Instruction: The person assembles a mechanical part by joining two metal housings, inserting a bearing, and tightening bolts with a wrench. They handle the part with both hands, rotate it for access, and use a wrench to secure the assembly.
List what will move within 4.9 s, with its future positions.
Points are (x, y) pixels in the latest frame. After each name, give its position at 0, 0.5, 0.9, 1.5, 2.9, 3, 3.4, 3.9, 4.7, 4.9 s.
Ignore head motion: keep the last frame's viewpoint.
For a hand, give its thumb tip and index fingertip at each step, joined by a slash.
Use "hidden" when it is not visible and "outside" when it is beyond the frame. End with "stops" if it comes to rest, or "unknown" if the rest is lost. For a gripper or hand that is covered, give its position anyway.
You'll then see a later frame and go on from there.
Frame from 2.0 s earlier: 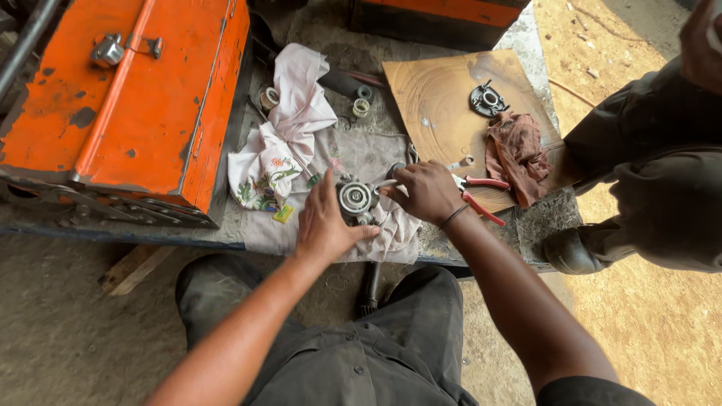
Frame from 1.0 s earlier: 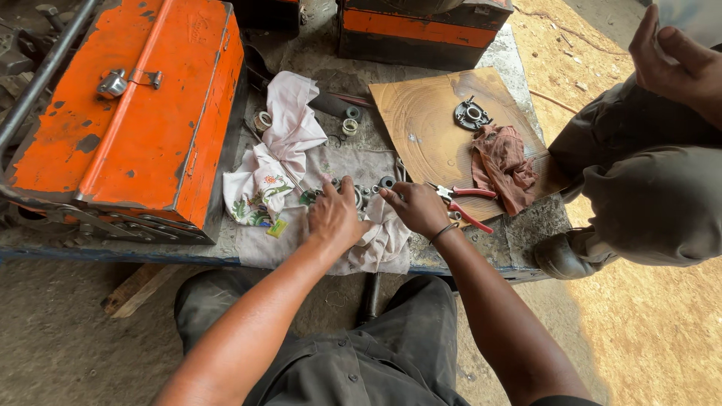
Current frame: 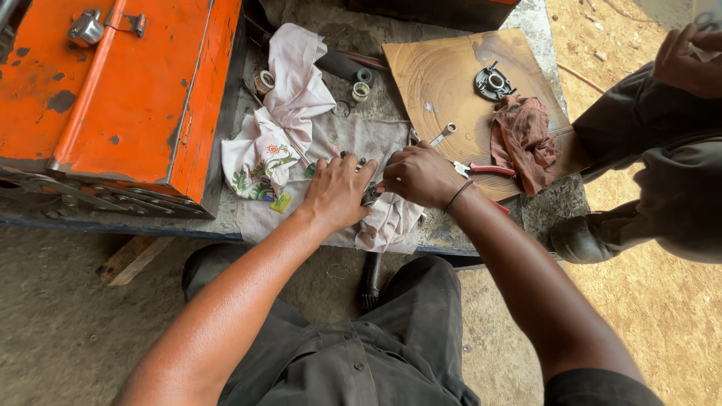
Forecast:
silver ring wrench: (420, 156) (420, 158) (427, 178) (427, 180) (428, 177) (428, 167) (404, 208) (425, 160) (412, 141) (411, 229)
left hand: (367, 213)/(372, 162) (372, 210)/(372, 162) (384, 212)/(374, 168) (387, 211)/(375, 170) (364, 206)/(365, 174) (375, 204)/(367, 174) (373, 200)/(368, 175) (358, 208)/(364, 173) stops
right hand: (382, 192)/(391, 184) (379, 198)/(399, 186) (383, 203)/(398, 193) (385, 203)/(399, 196) (380, 185)/(397, 188) (380, 184)/(395, 185) (374, 194)/(383, 196) (371, 184)/(387, 187) (366, 188)/(379, 187) (361, 188)/(374, 191)

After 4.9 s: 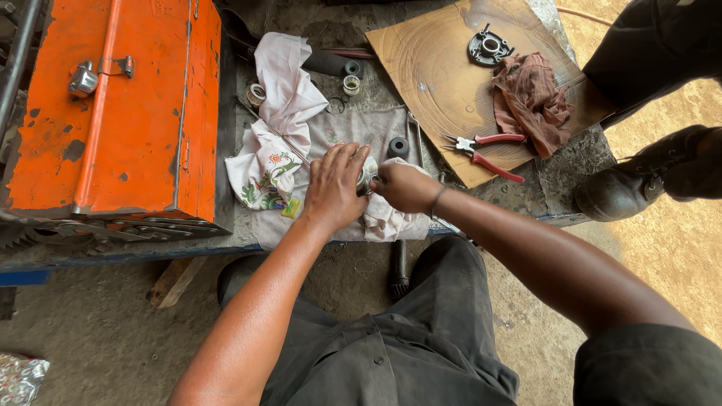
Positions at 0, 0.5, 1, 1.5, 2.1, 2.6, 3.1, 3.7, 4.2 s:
silver ring wrench: (423, 212) (416, 133) (415, 188) (408, 189) (409, 188) (403, 121) (420, 141) (428, 151) (413, 193)
left hand: (363, 198)/(363, 144) (363, 199)/(361, 146) (362, 198)/(363, 147) (360, 185)/(363, 150) (360, 187)/(363, 153) (366, 199)/(361, 153) stops
right hand: (365, 180)/(380, 180) (376, 176)/(384, 175) (371, 177)/(383, 182) (369, 176)/(383, 186) (368, 178)/(382, 183) (372, 182)/(383, 178) (371, 180)/(384, 177) (374, 175)/(384, 177) (376, 171)/(382, 179)

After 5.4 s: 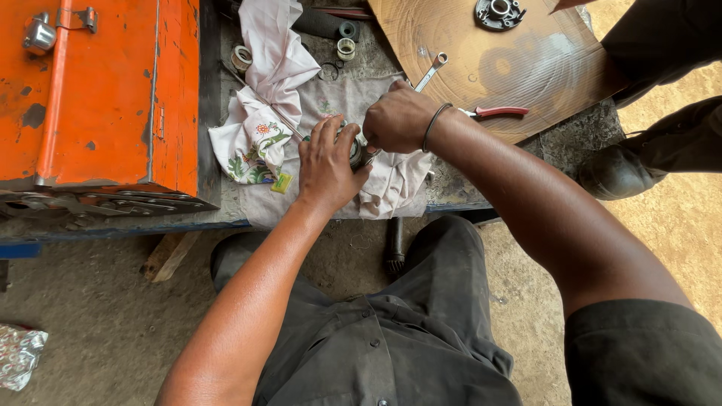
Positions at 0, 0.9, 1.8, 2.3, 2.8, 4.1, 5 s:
silver ring wrench: (414, 92) (407, 102) (432, 112) (412, 88) (417, 106) (427, 120) (435, 138)
right hand: (371, 147)/(381, 146) (371, 150)/(381, 149) (386, 143)/(389, 148) (377, 146)/(384, 147) (375, 148)/(380, 151) (375, 153)/(384, 150) (380, 161)/(387, 151)

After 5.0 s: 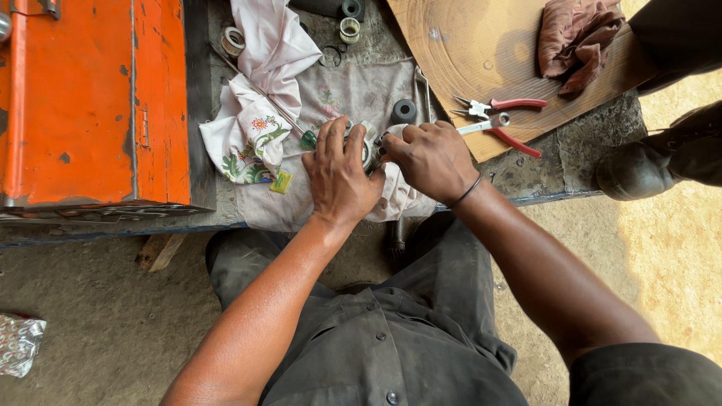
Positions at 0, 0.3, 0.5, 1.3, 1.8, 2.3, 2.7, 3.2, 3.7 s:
silver ring wrench: (447, 134) (450, 145) (449, 143) (436, 103) (444, 121) (448, 133) (447, 132) (450, 131) (431, 160)
left hand: (382, 166)/(361, 128) (381, 166)/(361, 128) (381, 165)/(361, 127) (382, 164)/(361, 123) (380, 168)/(362, 128) (379, 171)/(365, 130) (379, 170)/(366, 130) (365, 188)/(363, 119) (367, 198)/(362, 124)
right hand: (386, 158)/(394, 148) (385, 160)/(390, 151) (384, 158)/(394, 152) (385, 156)/(385, 145) (386, 159)/(404, 146) (390, 161)/(399, 152) (388, 161)/(401, 155) (392, 146)/(403, 143) (373, 179)/(389, 174)

